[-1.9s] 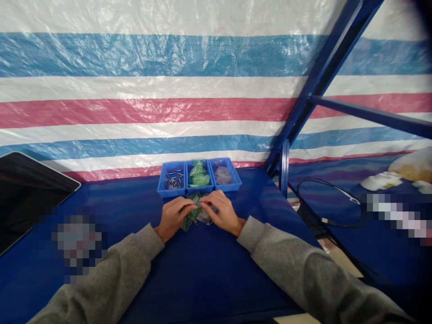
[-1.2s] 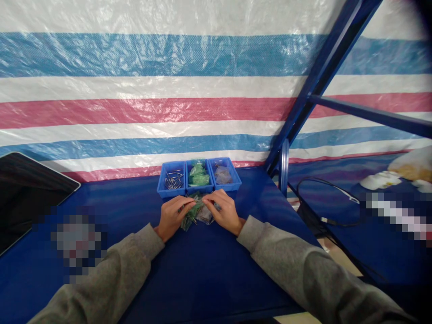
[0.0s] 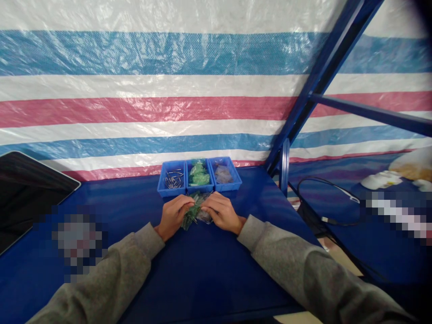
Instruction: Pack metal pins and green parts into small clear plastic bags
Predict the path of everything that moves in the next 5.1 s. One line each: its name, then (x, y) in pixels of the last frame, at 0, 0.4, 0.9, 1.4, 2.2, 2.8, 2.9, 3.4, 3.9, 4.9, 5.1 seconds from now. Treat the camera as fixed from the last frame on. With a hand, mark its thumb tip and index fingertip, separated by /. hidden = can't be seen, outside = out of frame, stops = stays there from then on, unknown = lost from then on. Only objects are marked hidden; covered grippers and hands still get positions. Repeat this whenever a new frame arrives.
right hand: (203, 211)/(201, 211) (203, 209)/(201, 208) (203, 212)/(200, 212) (206, 203)/(203, 205) stops

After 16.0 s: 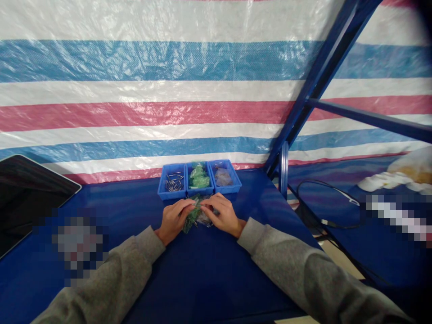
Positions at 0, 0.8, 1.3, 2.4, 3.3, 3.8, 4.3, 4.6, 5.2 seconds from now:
left hand: (193, 208)/(195, 205) (195, 212)/(194, 207) (194, 210)/(194, 206) (192, 210)/(194, 206) (193, 210)/(195, 205) (194, 209)/(194, 203) (195, 208)/(193, 209) (194, 209)/(195, 211) (193, 208)/(192, 213)

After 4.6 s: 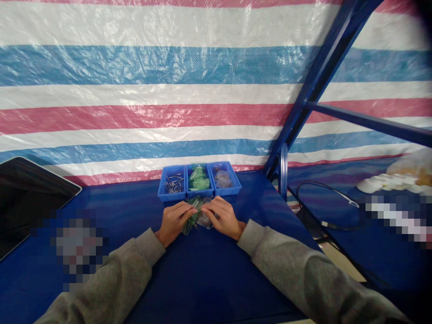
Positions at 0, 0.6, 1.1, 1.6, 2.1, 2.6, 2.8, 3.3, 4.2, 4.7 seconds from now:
left hand: (195, 211)/(195, 213) (193, 210)/(193, 215) (191, 208)/(192, 207) (190, 207)/(190, 207) (190, 207)/(191, 208) (194, 214)/(195, 213) (192, 211)/(196, 212) (179, 195)/(181, 193) (192, 209)/(193, 205) (193, 215)/(196, 211)

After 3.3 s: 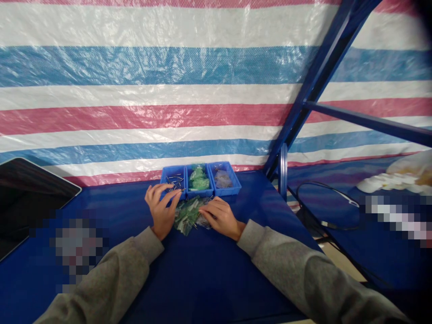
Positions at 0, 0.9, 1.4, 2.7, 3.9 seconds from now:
left hand: (179, 195)/(181, 192) (192, 209)/(193, 205) (193, 215)/(196, 210) (192, 208)/(192, 203) (191, 210)/(195, 203)

